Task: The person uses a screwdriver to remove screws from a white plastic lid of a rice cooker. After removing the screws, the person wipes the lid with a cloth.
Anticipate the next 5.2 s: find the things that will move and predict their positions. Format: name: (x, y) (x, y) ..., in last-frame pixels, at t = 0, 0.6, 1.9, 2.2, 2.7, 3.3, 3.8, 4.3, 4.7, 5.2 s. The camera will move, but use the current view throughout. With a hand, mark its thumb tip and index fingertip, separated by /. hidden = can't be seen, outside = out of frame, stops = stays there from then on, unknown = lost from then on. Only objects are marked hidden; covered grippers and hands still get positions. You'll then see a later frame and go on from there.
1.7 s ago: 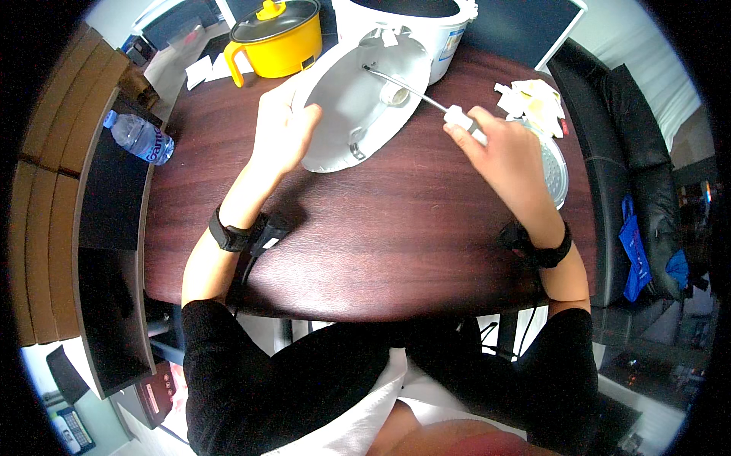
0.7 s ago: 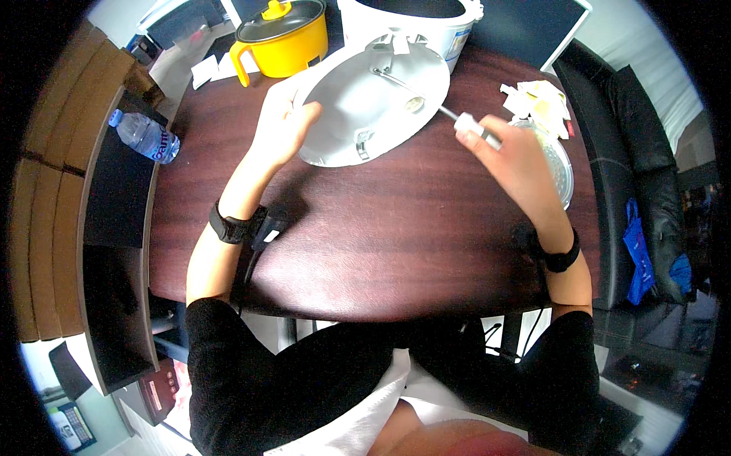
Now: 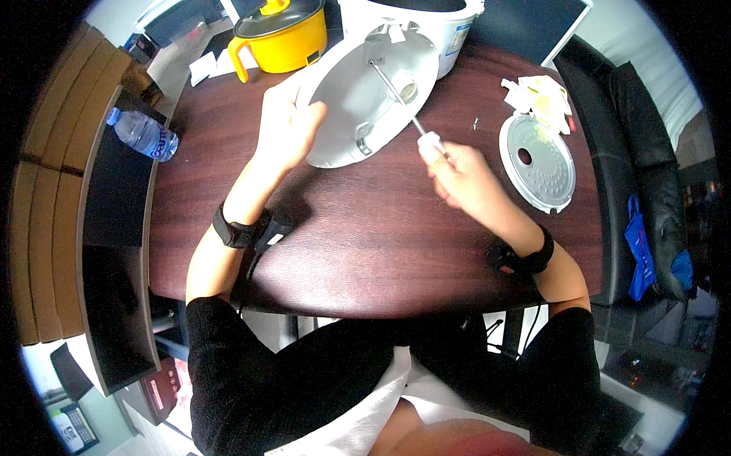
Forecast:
gray and white screwdriver: (424, 136) (429, 137) (443, 135) (443, 132) (437, 140) (447, 131) (483, 112) (439, 140) (437, 139) (442, 133)
small metal screw: (370, 62) (373, 62) (375, 63) (382, 60) (376, 66) (379, 63) (389, 65) (377, 68) (380, 64) (378, 62)
right hand: (423, 148)/(436, 170) (441, 136)/(435, 180) (462, 131)/(457, 175) (459, 130)/(452, 175) (454, 137)/(448, 184) (456, 135)/(464, 164) (489, 127)/(512, 135) (460, 137)/(449, 182) (460, 136)/(446, 181) (455, 135)/(454, 171)

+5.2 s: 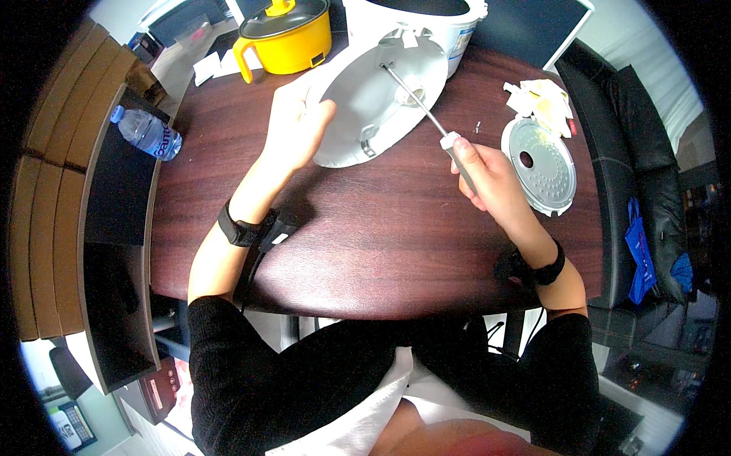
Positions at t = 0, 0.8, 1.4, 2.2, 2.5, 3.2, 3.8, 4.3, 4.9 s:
gray and white screwdriver: (447, 136) (469, 131) (445, 141) (442, 147) (436, 149) (481, 108) (452, 176) stops
right hand: (459, 138)/(458, 174) (484, 133)/(482, 170) (465, 139)/(451, 182) (464, 144)/(450, 190) (458, 147)/(441, 194) (479, 125)/(503, 134) (463, 187)/(480, 182) (380, 68)/(395, 73) (385, 74)/(396, 65)

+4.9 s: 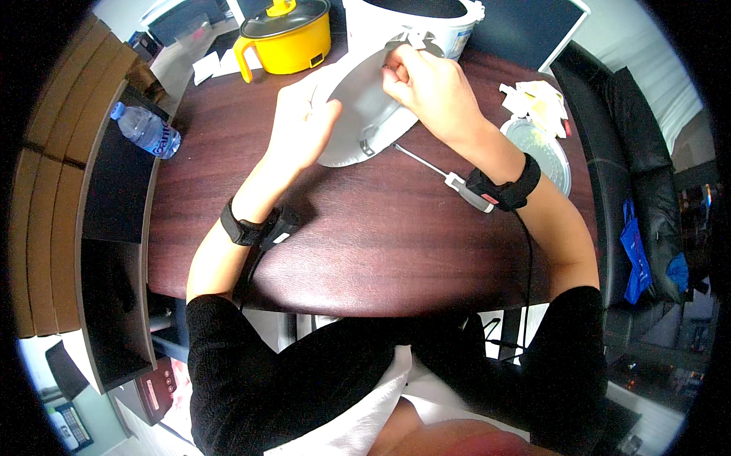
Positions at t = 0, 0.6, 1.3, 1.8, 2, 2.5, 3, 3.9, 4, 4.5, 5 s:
gray and white screwdriver: (448, 178) (448, 178) (448, 178) (471, 164) (503, 92) (465, 73) (464, 86) (439, 151) stops
small metal screw: hidden (438, 91) (476, 126) stops
left hand: (334, 104)/(346, 72) (332, 101)/(341, 72) (323, 101)/(337, 73) (322, 100)/(335, 72) (327, 101)/(340, 73) (322, 95)/(337, 78) (324, 76)/(329, 67) (348, 84)/(347, 60) (348, 86)/(349, 63) (331, 100)/(343, 64) (330, 102)/(351, 58)
right hand: (385, 74)/(395, 66) (437, 98)/(443, 92) (476, 139)/(490, 144) (474, 181)/(480, 181) (483, 111)/(479, 105) (436, 79)/(438, 76) (441, 101)/(442, 94) (439, 173)/(435, 151) (443, 172)/(439, 147) (439, 174)/(437, 148) (443, 172)/(444, 140)

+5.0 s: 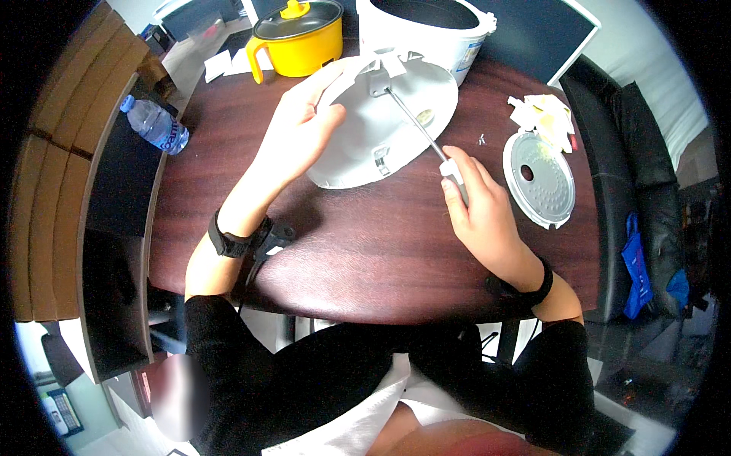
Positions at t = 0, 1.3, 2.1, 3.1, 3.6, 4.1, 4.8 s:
white plastic rice cooker lid: (379, 119) (385, 125) (391, 118) (394, 121) (397, 115) (394, 112) (370, 104)
gray and white screwdriver: (445, 162) (480, 92) (492, 152) (458, 172) (467, 149) (444, 169) (425, 152)
left hand: (338, 108)/(361, 66) (346, 125)/(369, 75) (348, 111)/(361, 89) (355, 121)/(366, 100) (356, 119)/(361, 97) (361, 117)/(366, 90) (337, 112)/(347, 65)
right hand: (447, 183)/(450, 151) (454, 102)/(454, 88) (485, 180)/(483, 140) (458, 199)/(453, 168) (467, 175)/(469, 148) (456, 184)/(433, 182) (438, 168)/(416, 172)

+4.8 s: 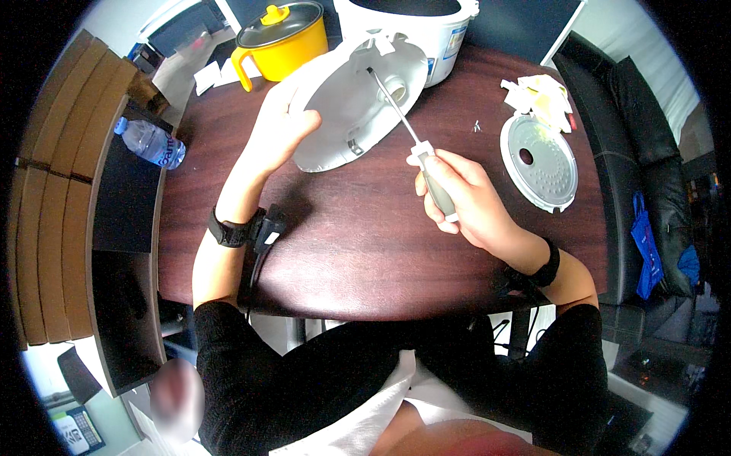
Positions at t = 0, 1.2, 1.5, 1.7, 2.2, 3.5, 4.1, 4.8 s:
gray and white screwdriver: (419, 145) (440, 128) (456, 110) (435, 131) (462, 105) (438, 124) (428, 144) (450, 115)
right hand: (432, 159)/(411, 166) (442, 146)/(445, 144) (461, 125)/(466, 115) (443, 138)/(432, 154) (464, 121)/(474, 111) (434, 139)/(447, 149) (430, 148)/(431, 185) (451, 130)/(468, 139)

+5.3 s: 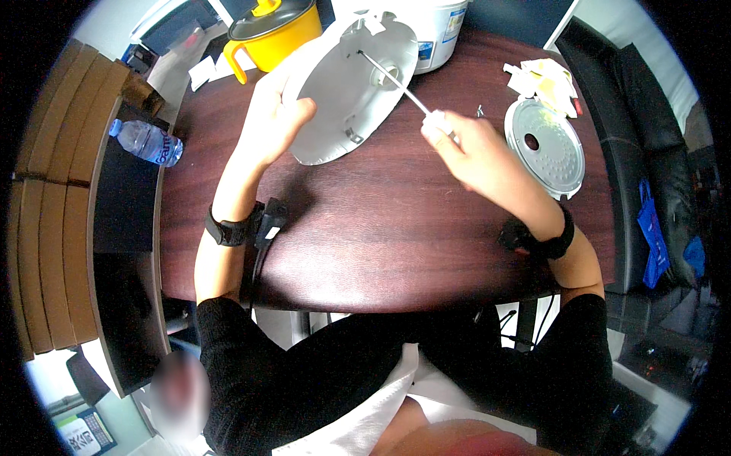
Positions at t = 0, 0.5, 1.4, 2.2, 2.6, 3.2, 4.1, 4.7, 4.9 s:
gray and white screwdriver: (429, 115) (437, 117) (438, 110) (429, 121) (426, 119) (424, 125) (459, 90) (434, 115) (432, 117)
right hand: (421, 129)/(434, 136) (439, 122)/(445, 147) (438, 128)/(454, 129) (438, 128)/(431, 154) (426, 131)/(433, 144) (429, 132)/(423, 154) (462, 105)/(478, 99) (440, 119)/(443, 151) (439, 120)/(439, 148)

